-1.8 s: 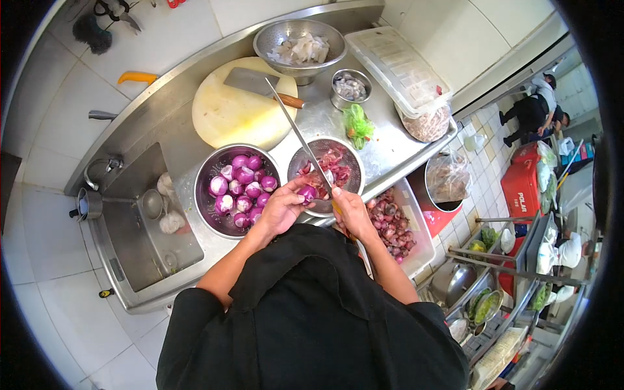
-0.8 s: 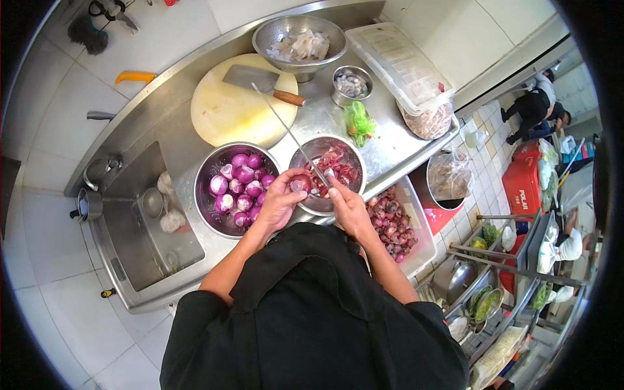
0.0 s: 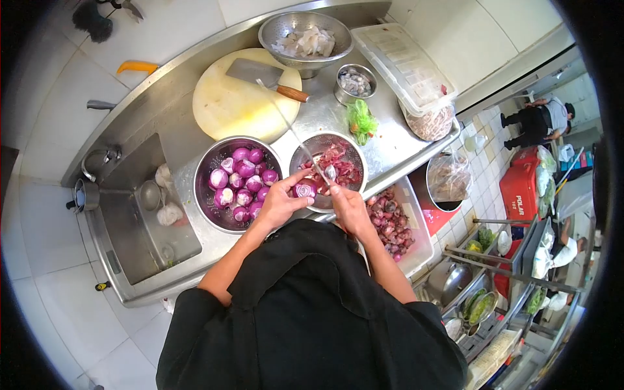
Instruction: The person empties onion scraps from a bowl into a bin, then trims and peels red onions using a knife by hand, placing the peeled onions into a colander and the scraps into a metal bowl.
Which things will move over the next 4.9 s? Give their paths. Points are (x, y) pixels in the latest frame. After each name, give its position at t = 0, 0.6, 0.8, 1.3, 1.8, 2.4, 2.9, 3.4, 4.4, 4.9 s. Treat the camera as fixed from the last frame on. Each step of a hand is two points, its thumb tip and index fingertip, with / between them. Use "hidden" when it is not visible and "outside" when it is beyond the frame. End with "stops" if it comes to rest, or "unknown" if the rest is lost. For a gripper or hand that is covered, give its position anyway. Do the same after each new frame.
long knife with yellow handle: (306, 154) (275, 178) (275, 181) (322, 159) (320, 163) (322, 185) (310, 166) (303, 159) (419, 241) (420, 260)
red onion: (304, 189) (303, 183) (301, 186) (300, 189) (307, 198) (210, 184) hidden hidden hidden hidden
metal colander of peeled onions: (239, 183) (239, 183) (239, 183) (239, 183) (239, 183) (239, 183) (248, 183) (237, 196) (238, 184) (238, 184)
left hand: (312, 201)/(311, 172) (307, 197)/(305, 173) (306, 199)/(306, 179) (305, 201)/(303, 170) (307, 210)/(308, 178) (226, 206)/(210, 186) (223, 222)/(215, 202) (218, 227)/(227, 223) (363, 232)/(359, 224) (387, 229)/(387, 220)
right hand: (333, 189)/(326, 184) (316, 204)/(320, 182) (316, 206)/(316, 184) (342, 181)/(338, 179) (340, 193)/(337, 216) (324, 211)/(338, 185) (311, 212)/(330, 189) (300, 196)/(329, 178) (407, 257)/(407, 252) (407, 273)/(407, 269)

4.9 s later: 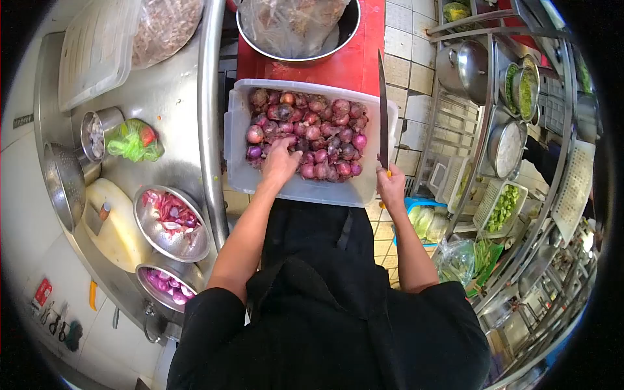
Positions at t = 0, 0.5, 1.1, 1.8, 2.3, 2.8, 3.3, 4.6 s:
long knife with yellow handle: (384, 132) (386, 131) (383, 130) (381, 127) (317, 144) (151, 286) (149, 303) (140, 282)
dark red onion: hidden hidden hidden (273, 165) (245, 210) (158, 287) (169, 300) (168, 275)
left hand: (299, 151)/(290, 138) (322, 146)/(321, 139) (312, 164)/(316, 145) (285, 167)/(279, 156) (252, 220)/(242, 190) (164, 287)/(146, 272) (173, 298)/(156, 288) (182, 277)/(156, 267)
right hand: (377, 169)/(376, 160) (377, 168)/(376, 159) (377, 167)/(376, 159) (375, 167)/(373, 160) (324, 200)/(325, 178) (186, 297)/(179, 271) (180, 316)/(172, 291) (154, 287)/(179, 294)

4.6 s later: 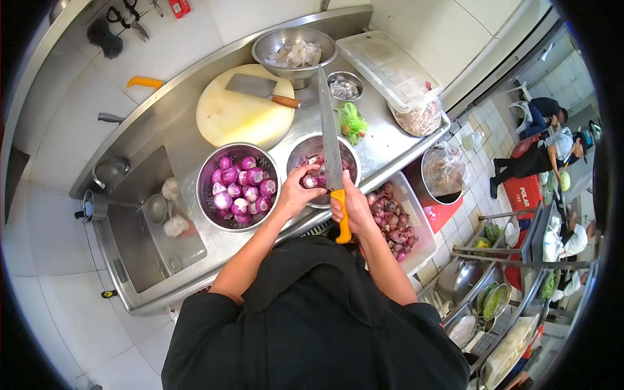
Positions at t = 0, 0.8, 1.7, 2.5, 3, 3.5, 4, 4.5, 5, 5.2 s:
long knife with yellow handle: (332, 156) (335, 162) (321, 159) (293, 174) (302, 182) (290, 170) (300, 157) (312, 155) stops
dark red onion: (312, 180) (306, 179) (314, 185) (293, 177) (285, 175) (299, 184) (308, 181) (313, 176) (305, 173) (307, 178)
left hand: (321, 193)/(317, 167) (312, 186)/(309, 167) (319, 191)/(316, 174) (301, 179)/(300, 163) (294, 177)/(293, 165) (309, 185)/(304, 171) stops
right hand: (348, 171)/(333, 195) (344, 179)/(336, 191) (332, 171)/(322, 181) (323, 194)/(329, 174) (331, 202)/(336, 184) (321, 196)/(323, 175) (324, 182)/(322, 174) (329, 184)/(324, 171) (330, 177)/(324, 191) (333, 177)/(333, 196)

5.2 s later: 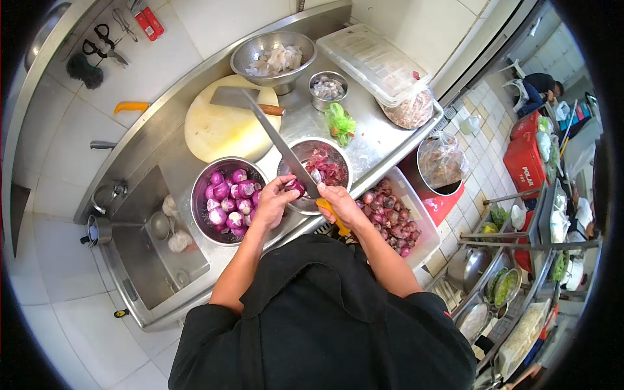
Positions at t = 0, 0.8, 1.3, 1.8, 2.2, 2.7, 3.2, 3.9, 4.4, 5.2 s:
long knife with yellow handle: (296, 166) (330, 166) (283, 179) (309, 162) (288, 175) (280, 170) (306, 158) (283, 174) (288, 175) (309, 178)
dark red onion: (294, 187) (298, 188) (293, 187) (292, 188) (289, 186) (294, 190) (304, 188) (297, 192) (301, 194) (310, 201)
left hand: (297, 192)/(296, 178) (298, 193)/(298, 177) (305, 194)/(301, 177) (297, 197)/(295, 176) (296, 194)/(293, 175) (304, 197)/(299, 180) (305, 194)/(305, 177) (300, 192)/(299, 178) (303, 193)/(301, 180) (312, 202)/(313, 186)
right hand: (319, 185)/(322, 204) (340, 177)/(328, 186) (311, 204)/(312, 185) (326, 183)/(322, 201) (309, 199)/(307, 183) (312, 197)/(310, 187) (324, 184)/(324, 202) (312, 201)/(311, 183) (316, 200)/(314, 184) (330, 204)/(326, 193)

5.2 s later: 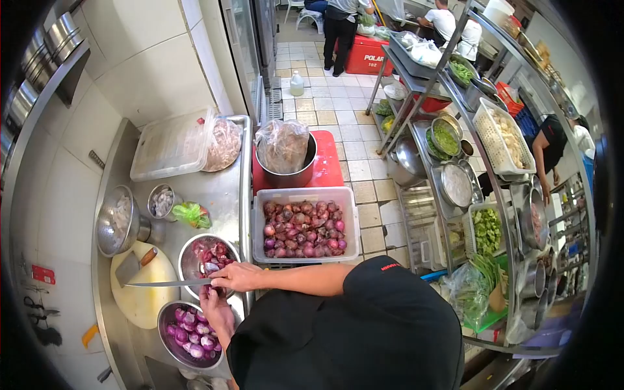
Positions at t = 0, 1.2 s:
right hand: (216, 283)/(213, 277) (214, 269)/(218, 276)

